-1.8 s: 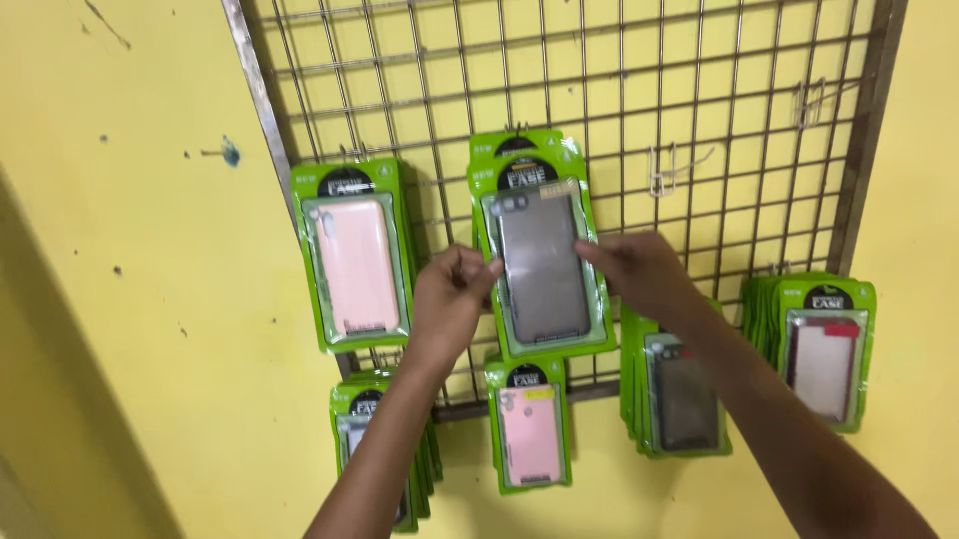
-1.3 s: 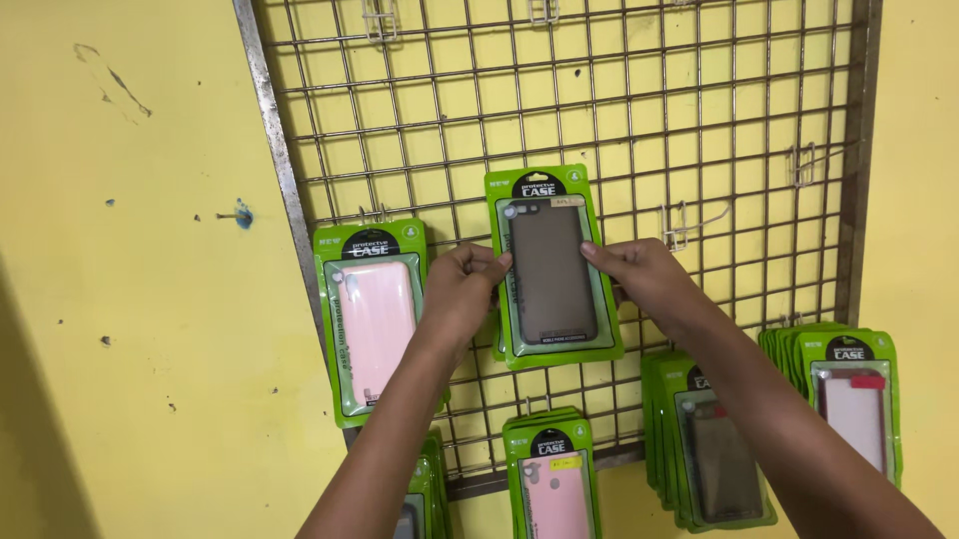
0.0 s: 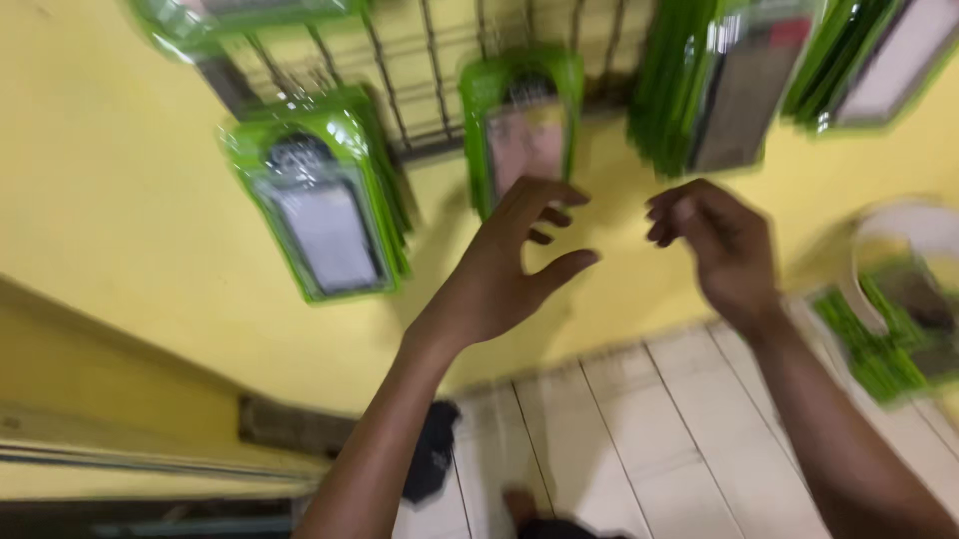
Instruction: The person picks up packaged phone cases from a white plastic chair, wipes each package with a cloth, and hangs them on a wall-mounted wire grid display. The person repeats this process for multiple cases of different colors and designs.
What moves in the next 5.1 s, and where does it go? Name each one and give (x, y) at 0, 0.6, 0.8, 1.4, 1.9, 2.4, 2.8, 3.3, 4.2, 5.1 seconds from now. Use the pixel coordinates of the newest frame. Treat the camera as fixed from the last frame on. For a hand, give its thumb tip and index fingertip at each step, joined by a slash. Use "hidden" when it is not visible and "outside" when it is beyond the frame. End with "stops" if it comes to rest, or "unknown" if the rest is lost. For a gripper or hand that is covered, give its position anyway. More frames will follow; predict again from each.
gray phone case in green package: hidden hidden (952, 281) (952, 281) (952, 281) (952, 281) (950, 272) (941, 260) outside outside
gray-brown wiping cloth: (917, 299) (917, 299) (917, 299) (917, 299) (917, 299) outside outside outside outside outside
left hand: (580, 257)/(570, 199) (678, 419)/(684, 411) (863, 422)/(867, 415) outside outside outside outside/(953, 229) outside/(958, 236) outside outside
right hand: (678, 201)/(657, 209) (880, 491)/(862, 469) outside outside outside outside outside outside outside outside

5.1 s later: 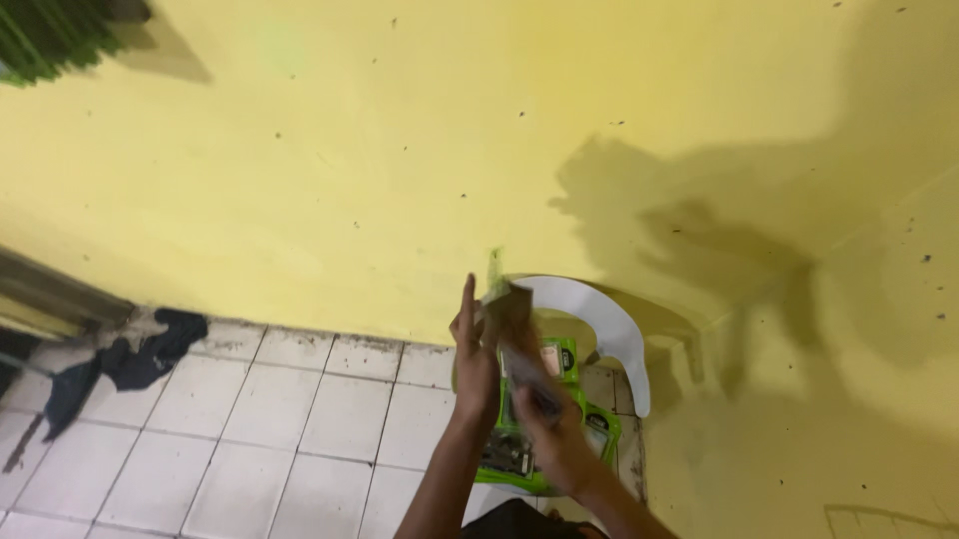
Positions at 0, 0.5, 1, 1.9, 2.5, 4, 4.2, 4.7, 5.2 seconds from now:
gray phone case in green package: (496, 314) (505, 382) (479, 352) (485, 435) (506, 432) (137, 493) (63, 487) outside outside
gray-brown wiping cloth: (518, 341) (614, 321) (477, 343) (591, 392) (538, 358) hidden hidden hidden hidden
left hand: (471, 320)/(466, 285) (455, 347)/(519, 325) (438, 332)/(497, 308) (464, 402)/(496, 395) (483, 405)/(467, 391) outside (3, 529)/(30, 520) outside outside
right hand: (519, 390)/(512, 359) (610, 340)/(598, 301) (462, 396)/(455, 339) (603, 404)/(604, 392) (546, 388)/(541, 357) (163, 469)/(169, 484) (72, 462)/(85, 478) outside outside

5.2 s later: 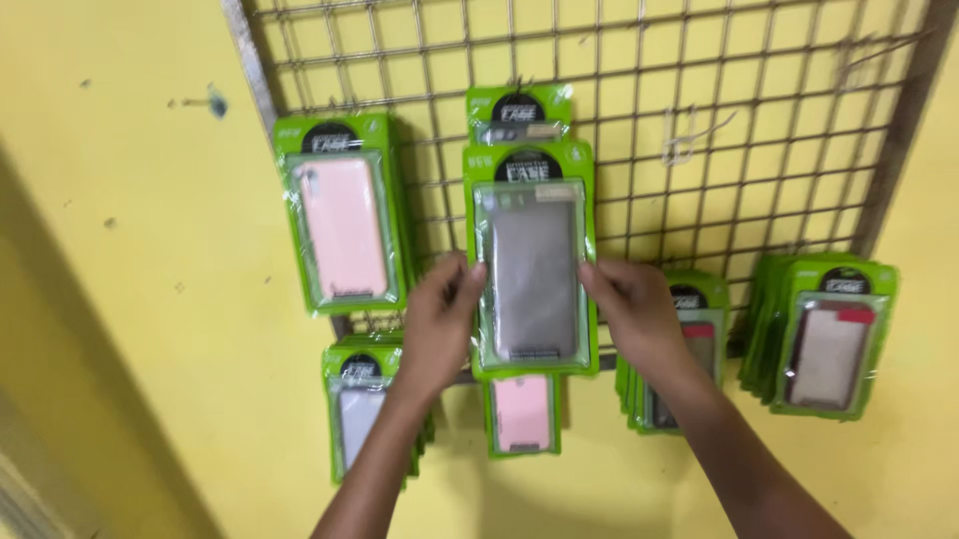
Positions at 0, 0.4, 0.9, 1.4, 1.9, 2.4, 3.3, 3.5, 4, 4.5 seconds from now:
gray phone case in green package: (530, 262) (559, 135) (567, 129) (558, 133) hidden hidden hidden hidden hidden hidden
left hand: (483, 270)/(474, 298) (504, 106)/(503, 152) (523, 122)/(516, 160) (594, 340)/(585, 329) outside outside outside outside outside outside
right hand: (583, 268)/(602, 303) (604, 98)/(590, 138) (610, 117)/(592, 149) (694, 339)/(691, 332) outside outside outside outside outside outside

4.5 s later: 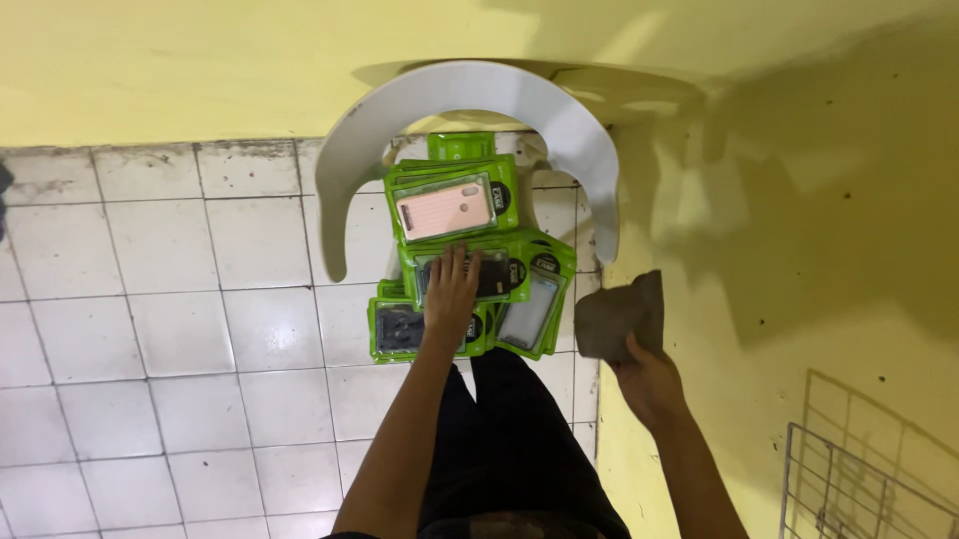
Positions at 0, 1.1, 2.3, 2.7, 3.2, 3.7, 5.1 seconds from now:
Batman-logo phone case in green package: (472, 277) (191, 498) outside outside (237, 425) (370, 444) outside
gray-brown wiping cloth: (620, 319) (122, 497) (162, 489) (185, 528) (463, 309) (469, 245) (472, 223)
left hand: (472, 302)/(475, 251) outside/(127, 517) outside outside (130, 490)/(182, 425) (303, 452)/(346, 411) outside
right hand: (632, 337)/(622, 313) outside outside outside (419, 385)/(431, 349) (435, 299)/(415, 261) outside

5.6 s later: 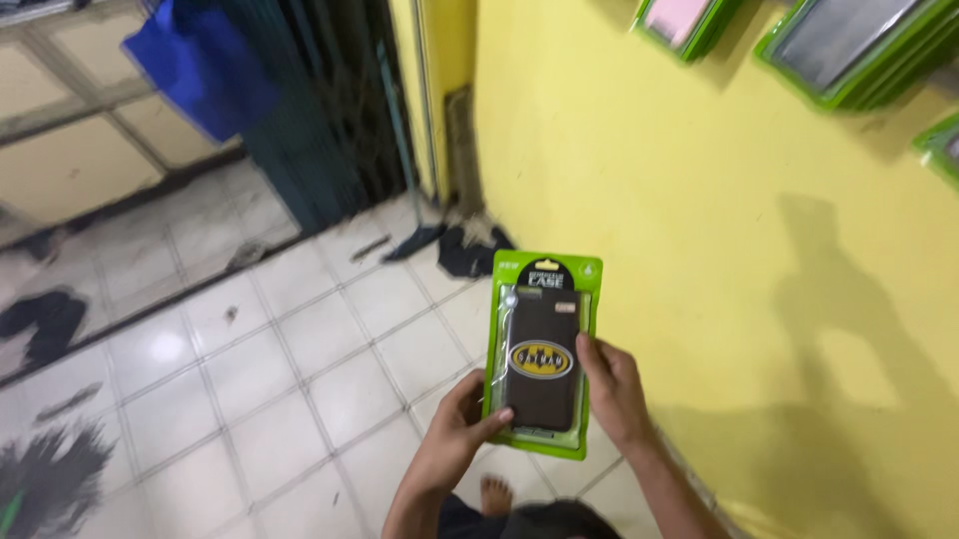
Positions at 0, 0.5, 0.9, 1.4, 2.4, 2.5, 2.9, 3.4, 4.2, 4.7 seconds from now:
Batman-logo phone case in green package: (542, 355) (701, 50) outside outside outside hidden hidden hidden hidden hidden
left hand: (514, 412)/(515, 380) (632, 66)/outside outside outside (646, 204)/(663, 193) (651, 260)/(666, 253) (748, 504)/(767, 507) outside outside outside
right hand: (582, 336)/(561, 357) (674, 99)/(694, 69) outside outside (692, 267)/(674, 266) (704, 330)/(685, 323) outside outside outside outside

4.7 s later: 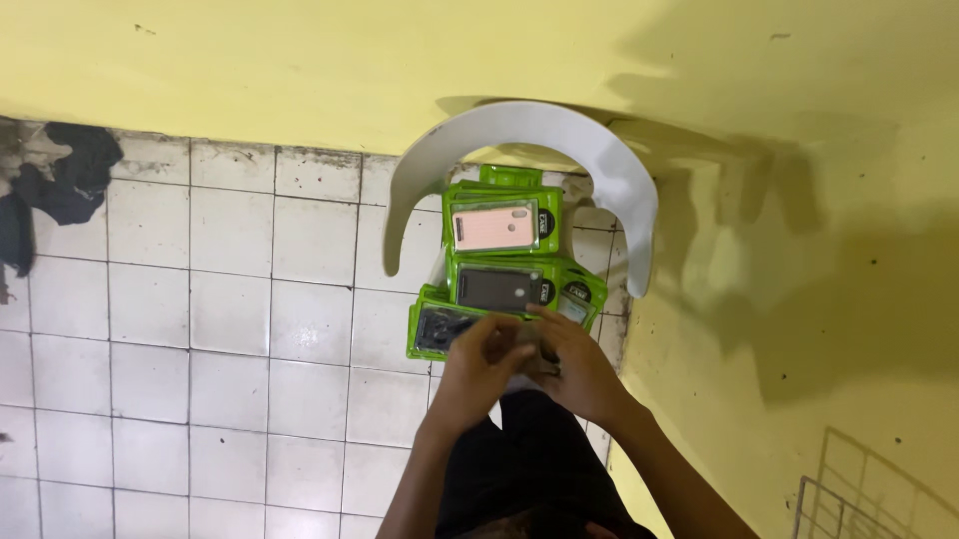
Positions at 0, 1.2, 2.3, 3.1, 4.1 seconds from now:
camouflage phone case in green package: (447, 331) (472, 321) (327, 413) (362, 439) (438, 382)
gray-brown wiping cloth: (524, 352) (609, 437) outside outside (536, 360)
left hand: (525, 353)/(518, 334) (473, 349)/(486, 321) (202, 528)/(293, 469) outside/(319, 478) (387, 379)/(435, 366)
right hand: (526, 380)/(522, 324) (623, 449)/(613, 428) outside outside (541, 375)/(541, 344)

